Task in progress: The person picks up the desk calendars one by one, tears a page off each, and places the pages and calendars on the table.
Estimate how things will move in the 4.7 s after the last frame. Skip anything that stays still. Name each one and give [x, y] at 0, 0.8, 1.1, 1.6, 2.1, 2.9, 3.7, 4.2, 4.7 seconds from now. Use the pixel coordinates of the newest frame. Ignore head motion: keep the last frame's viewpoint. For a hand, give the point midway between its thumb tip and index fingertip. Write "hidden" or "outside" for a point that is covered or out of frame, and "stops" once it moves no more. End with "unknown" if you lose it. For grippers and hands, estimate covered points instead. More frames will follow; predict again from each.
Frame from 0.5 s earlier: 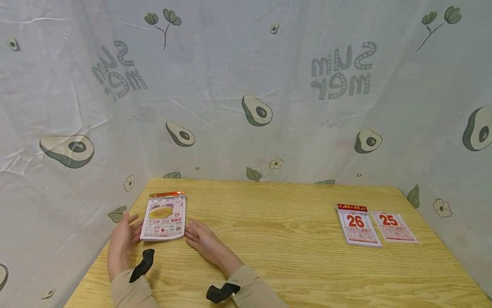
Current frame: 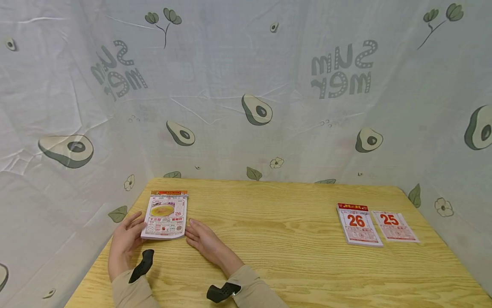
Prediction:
tear-off calendar with red and gold binding: [166, 216] [167, 209] [172, 204] [181, 198] [194, 196] [215, 193] [237, 197] [246, 199] [253, 202]
calendar page with yellow soup picture: [166, 217] [167, 210] [172, 206] [181, 200] [194, 198] [215, 196] [237, 200] [246, 202] [253, 205]
left hand: [149, 217] [150, 213] [154, 209] [164, 204] [177, 201] [199, 197] [222, 196] [230, 196] [238, 197]
right hand: [195, 220] [197, 219] [200, 217] [209, 212] [217, 211] [238, 208] [261, 211] [271, 213] [277, 214]

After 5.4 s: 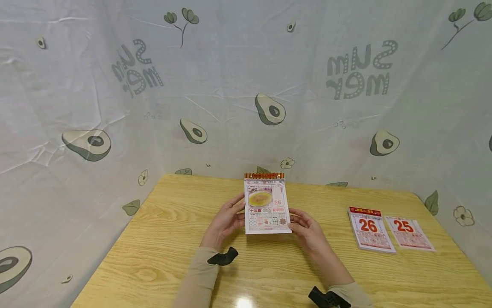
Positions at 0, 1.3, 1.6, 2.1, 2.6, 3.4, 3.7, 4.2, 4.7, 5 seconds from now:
tear-off calendar with red and gold binding: [267, 204] [273, 203] [278, 205] [282, 206] [283, 206] [285, 208] stops
calendar page with yellow soup picture: [267, 206] [273, 205] [278, 207] [282, 209] [283, 209] [286, 207] stops
left hand: [250, 196] [257, 196] [262, 198] [266, 199] [266, 199] [269, 200] stops
right hand: [293, 217] [289, 215] [279, 225] [275, 230] [279, 230] [288, 224] [292, 219] [294, 217] [298, 213] [304, 210]

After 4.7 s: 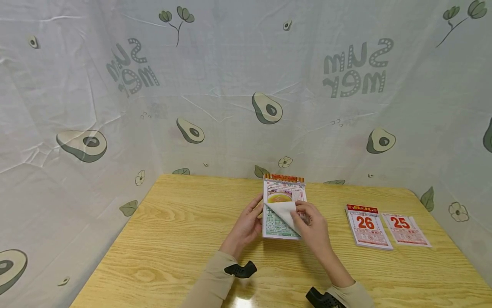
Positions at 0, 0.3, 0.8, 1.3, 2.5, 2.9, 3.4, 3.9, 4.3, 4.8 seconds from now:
calendar page with yellow soup picture: [286, 204] [287, 205] [290, 205] [294, 205] [297, 205] [297, 203] [299, 203] stops
right hand: [296, 211] [301, 209] [305, 206] [312, 202] [318, 202] [318, 203] [319, 202] stops

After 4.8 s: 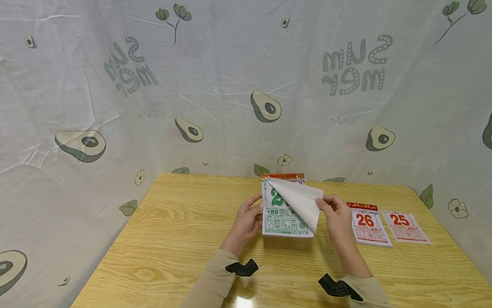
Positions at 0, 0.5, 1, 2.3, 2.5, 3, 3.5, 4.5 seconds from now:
tear-off calendar with red and gold binding: [286, 207] [288, 212] [290, 216] [270, 197] [272, 198] [275, 199] [277, 201] [278, 202]
calendar page with yellow soup picture: [301, 199] [310, 202] [315, 204] [270, 200] [273, 201] [276, 202] [279, 203] [281, 203]
left hand: [268, 198] [272, 200] [275, 202] [254, 194] [255, 193] [258, 193] [262, 194] [264, 195]
right hand: [322, 199] [331, 197] [335, 195] [339, 194] [336, 194] [317, 199] [297, 206] [282, 218]

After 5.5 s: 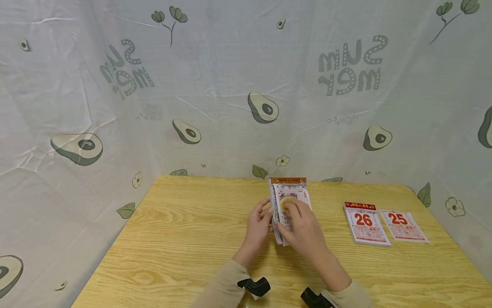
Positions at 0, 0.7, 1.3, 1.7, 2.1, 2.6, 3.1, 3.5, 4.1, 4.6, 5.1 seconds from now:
tear-off calendar with red and gold binding: [291, 210] [294, 214] [302, 233] [301, 236] [300, 234] [290, 222] [292, 225] [289, 222] [281, 215] stops
calendar page with yellow soup picture: [293, 211] [306, 211] [326, 211] [326, 213] [325, 213] [328, 211] [332, 211] [333, 209] [335, 205] [337, 205] [339, 203]
left hand: [277, 202] [279, 203] [289, 214] [289, 217] [287, 214] [277, 207] [278, 208] [276, 206] [269, 201] [269, 202] [266, 200]
right hand: [285, 215] [315, 203] [338, 193] [338, 193] [337, 195] [347, 193] [349, 191] [351, 191] [361, 190] [364, 190] [367, 190]

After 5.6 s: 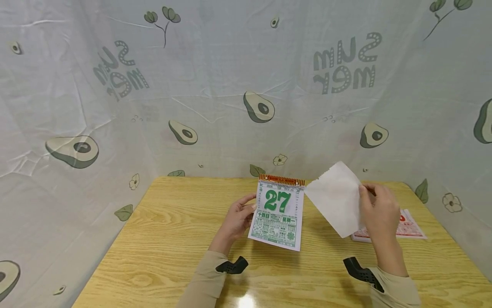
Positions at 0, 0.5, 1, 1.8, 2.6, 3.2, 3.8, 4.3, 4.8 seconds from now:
tear-off calendar with red and gold binding: [277, 211] [273, 208] [272, 205] [266, 201] [261, 200] [258, 201] [253, 201] [258, 207] [264, 212]
calendar page with yellow soup picture: [337, 198] [345, 195] [346, 191] [330, 198] [306, 207] [307, 213] [300, 217] [305, 217] [314, 218]
left hand: [261, 198] [257, 196] [256, 196] [250, 195] [245, 195] [242, 195] [238, 196] [243, 200] [250, 202]
right hand: [370, 187] [372, 187] [367, 188] [346, 192] [319, 206] [303, 222] [289, 228] [293, 224] [299, 220]

